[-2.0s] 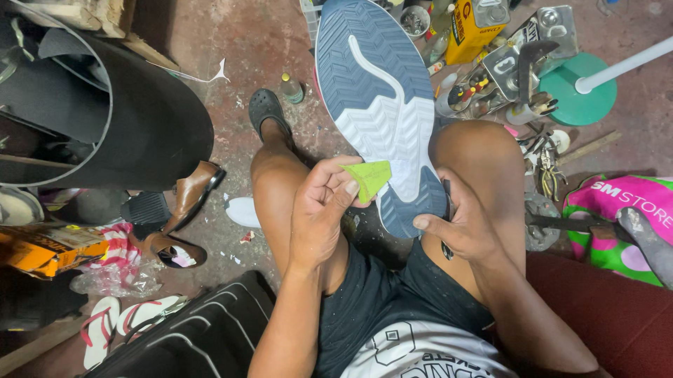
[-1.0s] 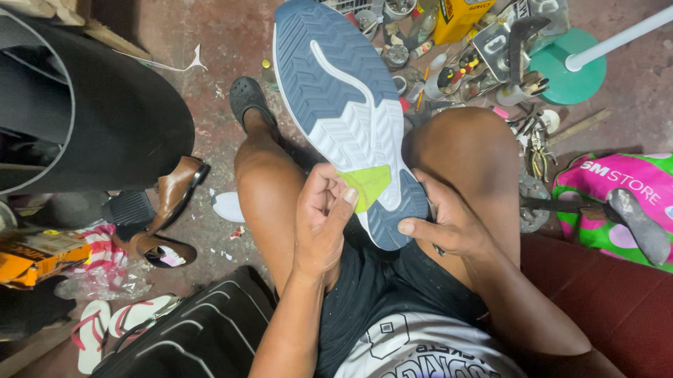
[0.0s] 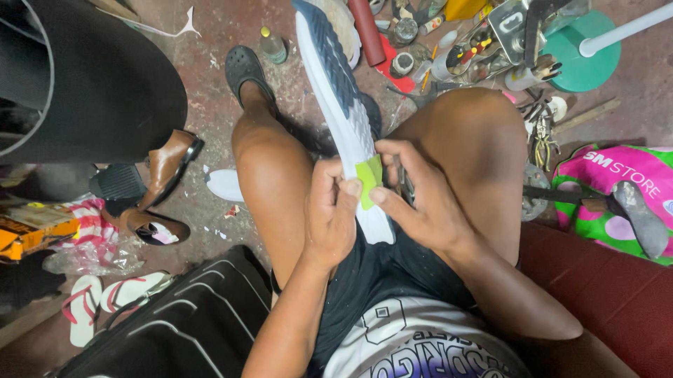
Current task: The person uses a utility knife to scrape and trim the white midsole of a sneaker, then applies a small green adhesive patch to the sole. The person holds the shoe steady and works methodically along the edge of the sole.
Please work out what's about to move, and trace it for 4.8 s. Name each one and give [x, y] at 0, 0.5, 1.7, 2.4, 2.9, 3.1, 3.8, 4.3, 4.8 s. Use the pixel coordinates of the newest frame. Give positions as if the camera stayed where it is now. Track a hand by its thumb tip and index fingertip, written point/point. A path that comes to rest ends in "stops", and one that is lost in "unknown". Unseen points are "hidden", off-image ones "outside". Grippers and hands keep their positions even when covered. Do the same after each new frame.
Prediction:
blue and white sneaker sole: [345, 121] [337, 125] [336, 131] [351, 142] [350, 140] [349, 135] [348, 136] [344, 128] [351, 134]
small green patch: [368, 180] [367, 184] [350, 203] [365, 202] [366, 207] [369, 204] [361, 201] [360, 199] [363, 196]
metal utility knife: [407, 184] [411, 185] hidden [397, 170] [395, 179] [396, 179] [395, 176] [404, 171] [400, 169]
left hand: [355, 181]/[356, 173] [347, 191]/[344, 178] [327, 200]/[331, 188] [359, 204]/[351, 200] [356, 206]/[349, 194] [362, 210]/[352, 190] [355, 205]/[341, 182] [352, 204]/[342, 184] [354, 196]/[346, 181]
right hand: [373, 193]/[379, 148] [363, 207]/[386, 149] [366, 202]/[363, 145] [376, 200]/[354, 141] [380, 202]/[355, 138] [376, 200]/[357, 136] [377, 192]/[360, 137] [370, 195]/[359, 134] [378, 187]/[357, 136]

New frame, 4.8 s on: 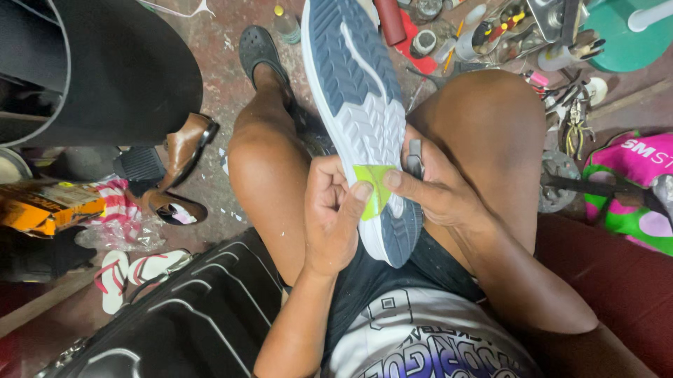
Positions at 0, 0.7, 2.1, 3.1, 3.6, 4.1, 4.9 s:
blue and white sneaker sole: [363, 121] [377, 129] [352, 126] [381, 144] [382, 142] [381, 134] [335, 124]
small green patch: [373, 187] [383, 198] [358, 198] [389, 203] [391, 206] [385, 211] [350, 195]
metal utility knife: [414, 160] [418, 164] [414, 173] [423, 165] [424, 166] [426, 169] [412, 166]
left hand: [364, 187]/[356, 171] [381, 205]/[365, 181] [339, 187]/[336, 187] [395, 215]/[369, 189] [396, 218]/[370, 189] [365, 202]/[366, 186] [337, 198]/[325, 187]
right hand: [389, 179]/[371, 123] [398, 188]/[379, 124] [368, 198]/[376, 126] [406, 198]/[390, 132] [406, 199]/[389, 133] [402, 202]/[390, 129] [377, 172]/[362, 120]

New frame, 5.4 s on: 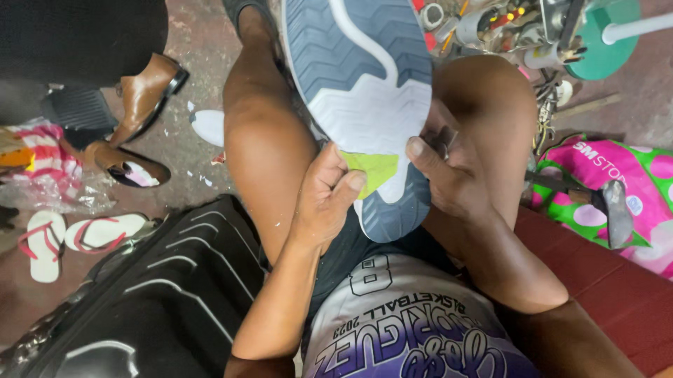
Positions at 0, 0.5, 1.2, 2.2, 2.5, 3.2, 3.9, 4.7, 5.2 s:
blue and white sneaker sole: [368, 94] [370, 93] [378, 91] [394, 106] [416, 108] [392, 89] [370, 77] [371, 77] [345, 100]
small green patch: [372, 170] [375, 156] [383, 169] [399, 168] [414, 182] [416, 156] [420, 153] [427, 150] [432, 157]
metal utility knife: [446, 142] [409, 139] [418, 142] [428, 147] [442, 153] [459, 172] [475, 172] [486, 170] [501, 182]
left hand: [361, 174]/[368, 153] [372, 170]/[364, 164] [383, 179]/[377, 170] [408, 182]/[406, 157] [429, 197]/[414, 178] [424, 170]/[409, 154] [431, 173]/[416, 138] [432, 158]/[423, 139] [436, 166]/[420, 150]
right hand: [410, 146]/[397, 98] [381, 167]/[385, 87] [397, 169]/[386, 90] [412, 169]/[397, 106] [431, 181]/[395, 107] [459, 186]/[408, 102] [448, 218]/[416, 109] [463, 209]/[420, 109] [466, 199]/[455, 114]

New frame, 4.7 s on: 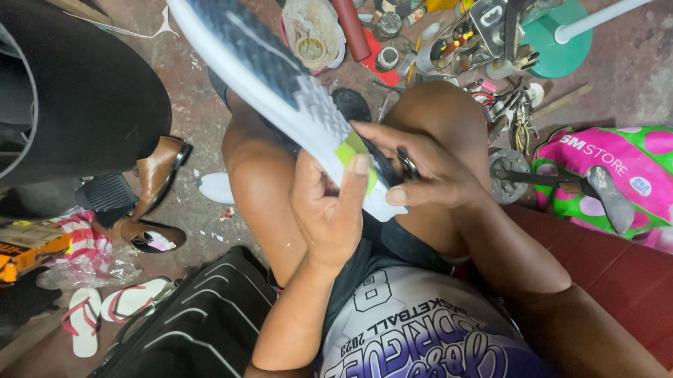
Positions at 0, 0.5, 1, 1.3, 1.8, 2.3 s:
blue and white sneaker sole: [297, 110] [281, 130] [267, 122] [266, 117] [261, 109] [256, 109]
small green patch: [354, 156] [366, 162] [341, 158] [330, 151] [333, 155] [327, 155]
metal utility knife: [407, 164] [419, 171] [426, 169] [420, 166] [424, 162] [420, 173]
left hand: [359, 162]/[350, 149] [371, 169]/[355, 159] [342, 168]/[333, 153] [338, 162]/[315, 143] [335, 170]/[317, 142] [308, 167]/[291, 128]
right hand: [388, 197]/[351, 127] [396, 190]/[368, 125] [386, 204]/[361, 132] [375, 208]/[359, 132] [372, 213]/[367, 121] [361, 208]/[369, 115]

